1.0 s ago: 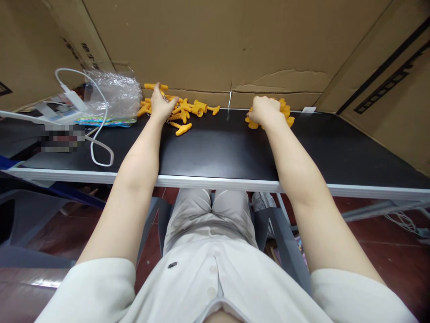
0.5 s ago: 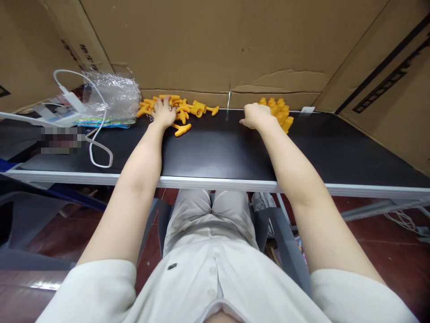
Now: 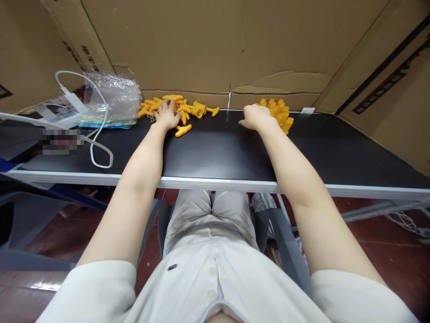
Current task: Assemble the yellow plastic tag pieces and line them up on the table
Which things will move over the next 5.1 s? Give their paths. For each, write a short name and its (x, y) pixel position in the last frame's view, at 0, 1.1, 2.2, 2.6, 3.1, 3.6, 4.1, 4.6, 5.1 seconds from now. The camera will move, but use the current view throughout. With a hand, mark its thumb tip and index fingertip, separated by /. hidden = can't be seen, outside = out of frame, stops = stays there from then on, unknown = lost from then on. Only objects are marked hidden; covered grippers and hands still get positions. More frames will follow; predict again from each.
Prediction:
yellow T-handle corkscrew: hidden hidden hidden (195, 107) (196, 99) (200, 94) (198, 106) stops
yellow flared plastic sleeve: (198, 111) (198, 111) (196, 110) (201, 105) (208, 98) (221, 94) (216, 102) (216, 111) (219, 105)
left hand: (183, 113)/(175, 99) (197, 126)/(180, 103) (192, 119)/(184, 107) (189, 119)/(182, 106) (189, 117)/(179, 106) (195, 111)/(191, 87) (198, 111)/(201, 101) (197, 110)/(202, 99) (200, 113)/(202, 102)
right hand: (241, 124)/(244, 115) (239, 124)/(242, 117) (196, 117)/(198, 107) (198, 112)/(199, 103) (207, 89)/(208, 97) (214, 98)/(219, 93) (215, 113)/(218, 100) (209, 110)/(218, 113) (222, 109)/(217, 103)

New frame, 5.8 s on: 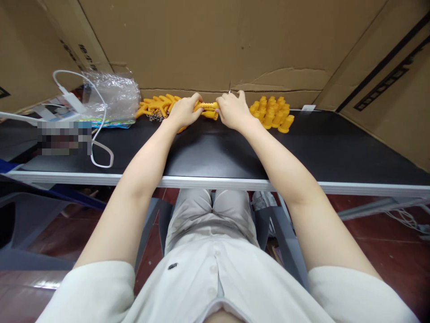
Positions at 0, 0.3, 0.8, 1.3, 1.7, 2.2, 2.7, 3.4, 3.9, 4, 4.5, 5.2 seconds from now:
yellow T-handle corkscrew: (203, 106) (203, 106) (189, 89) (177, 87) (171, 89) (164, 91) (168, 98) stops
yellow flared plastic sleeve: (219, 106) (222, 104) (233, 90) (257, 89) (242, 112) (245, 117) (248, 115) (254, 109) stops
yellow T-handle corkscrew: (195, 112) (195, 112) (195, 112) (195, 112) (195, 112) (195, 112) (195, 112) (201, 117) (202, 103) (203, 101) (204, 106) (203, 109)
yellow flared plastic sleeve: (211, 115) (211, 115) (211, 115) (211, 115) (211, 115) (211, 115) (211, 115) (216, 120) (217, 105) (218, 101) (221, 105) (217, 110)
left hand: (201, 110)/(203, 102) (202, 111)/(203, 105) (193, 93)/(192, 86) (176, 95)/(178, 90) (179, 85)/(172, 92) (181, 100)/(173, 90) (180, 111)/(175, 102) (184, 113)/(176, 101) (202, 110)/(204, 98) (203, 111)/(207, 98) (203, 112)/(207, 102) (202, 117)/(205, 105)
right hand: (214, 109)/(213, 104) (230, 107)/(218, 96) (226, 93)/(229, 91) (249, 83)/(248, 85) (239, 106)/(243, 107) (243, 112)/(246, 109) (237, 113)/(237, 107) (214, 122)/(214, 115) (219, 107)/(215, 99) (221, 104)/(216, 97) (221, 107)/(216, 99) (218, 114)/(215, 110)

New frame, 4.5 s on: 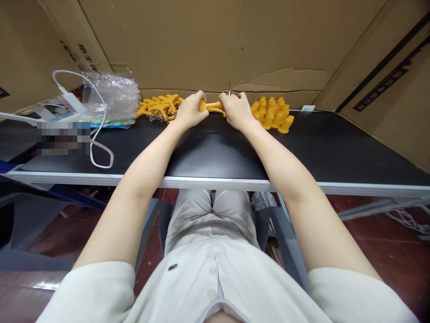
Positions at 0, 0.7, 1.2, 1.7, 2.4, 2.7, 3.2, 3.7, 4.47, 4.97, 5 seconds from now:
yellow T-handle corkscrew: (204, 106) (203, 109) (203, 110) (207, 119) (205, 119) (204, 117) (204, 115) (207, 118) (195, 96) (177, 92) (176, 91)
yellow flared plastic sleeve: (220, 105) (217, 111) (218, 109) (222, 109) (219, 120) (220, 114) (219, 109) (221, 108) (244, 100) (239, 114) (239, 114)
left hand: (203, 113)/(207, 103) (202, 118)/(205, 106) (203, 117)/(204, 110) (209, 123)/(207, 121) (206, 124)/(205, 118) (205, 122)/(203, 117) (205, 118)/(204, 115) (210, 120)/(210, 127) (203, 98)/(206, 105) unknown
right hand: (220, 108)/(216, 100) (218, 115)/(215, 111) (221, 106)/(217, 107) (223, 107)/(218, 102) (220, 120)/(217, 119) (221, 115)/(216, 114) (225, 106)/(215, 106) (222, 101)/(216, 105) (237, 89)/(241, 99) (235, 108)/(237, 107) (235, 108)/(237, 107)

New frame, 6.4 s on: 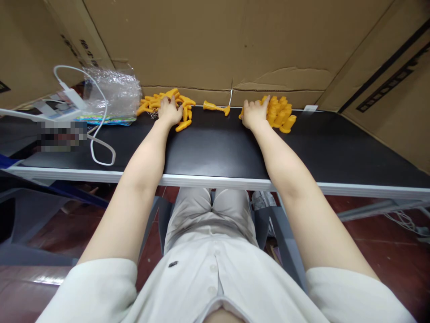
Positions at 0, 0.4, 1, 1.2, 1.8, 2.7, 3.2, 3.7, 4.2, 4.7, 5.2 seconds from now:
yellow T-handle corkscrew: (226, 110) (226, 110) (226, 110) (226, 110) (226, 110) (221, 108) (219, 111) (221, 109) (209, 107) (202, 103) (208, 115)
yellow flared plastic sleeve: (210, 106) (210, 106) (210, 106) (210, 106) (210, 106) (210, 106) (209, 109) (235, 91) (227, 95) (220, 105) (224, 106)
left hand: (183, 107)/(175, 97) (187, 108)/(175, 96) (184, 109)/(176, 97) (187, 107)/(177, 97) (192, 110)/(182, 99) (192, 115)/(187, 104) (193, 113)/(190, 104) (211, 109)/(212, 100) (209, 112)/(210, 107) (200, 108)/(204, 95) (210, 119)/(207, 119)
right hand: (237, 114)/(242, 102) (233, 112)/(241, 100) (240, 108)/(242, 103) (243, 107)/(243, 104) (242, 102)/(244, 104) (220, 115)/(219, 108) (217, 114)/(215, 111) (213, 99)/(220, 95) (208, 95)/(216, 99) (213, 98)/(219, 106) (228, 104)/(220, 99)

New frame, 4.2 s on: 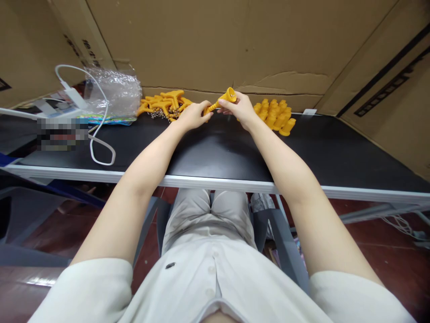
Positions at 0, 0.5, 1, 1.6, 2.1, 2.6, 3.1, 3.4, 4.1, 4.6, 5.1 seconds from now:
yellow T-handle corkscrew: (210, 109) (203, 104) (208, 116) (207, 115) (194, 95) (175, 90) (162, 90) (159, 89) (155, 98) hidden hidden
yellow flared plastic sleeve: (227, 97) (221, 107) (224, 108) (236, 101) (243, 111) (240, 117) (242, 116) stops
left hand: (210, 114)/(210, 108) (200, 109)/(204, 97) (211, 121)/(207, 120) (205, 119)/(203, 120) (192, 103)/(193, 106) (179, 101)/(181, 94) (180, 104)/(175, 92) (181, 95)/(174, 96) (176, 102)/(172, 99) (187, 104)/(179, 111) (190, 104)/(183, 110)
right hand: (209, 97)/(216, 100) (213, 100)/(220, 108) (228, 106)/(220, 101) (234, 103)/(233, 98) (239, 102)/(242, 102) (237, 114)/(239, 111) (241, 117)/(243, 109) (244, 118)/(244, 109) (235, 117)/(230, 104) (231, 124)/(223, 122) (231, 125)/(223, 122)

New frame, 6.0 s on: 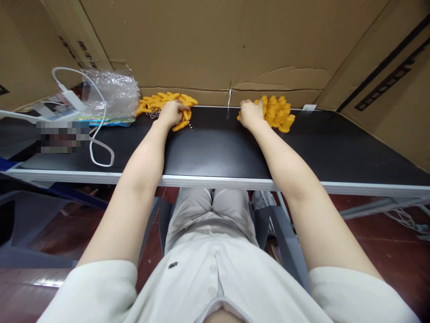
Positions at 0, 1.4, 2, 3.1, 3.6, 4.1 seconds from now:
yellow flared plastic sleeve: (240, 116) (223, 114) stops
yellow T-handle corkscrew: (184, 114) (197, 111) (201, 114) stops
left hand: (184, 113)/(189, 112) (195, 114)/(197, 107) (198, 118)/(199, 111) (201, 117)/(202, 110) (200, 117)/(201, 109) (204, 118)/(202, 108)
right hand: (240, 111)/(239, 108) (225, 120)/(222, 113) (224, 122)/(226, 110) (222, 97)/(226, 117) (221, 113)/(227, 112) (222, 101)/(224, 114)

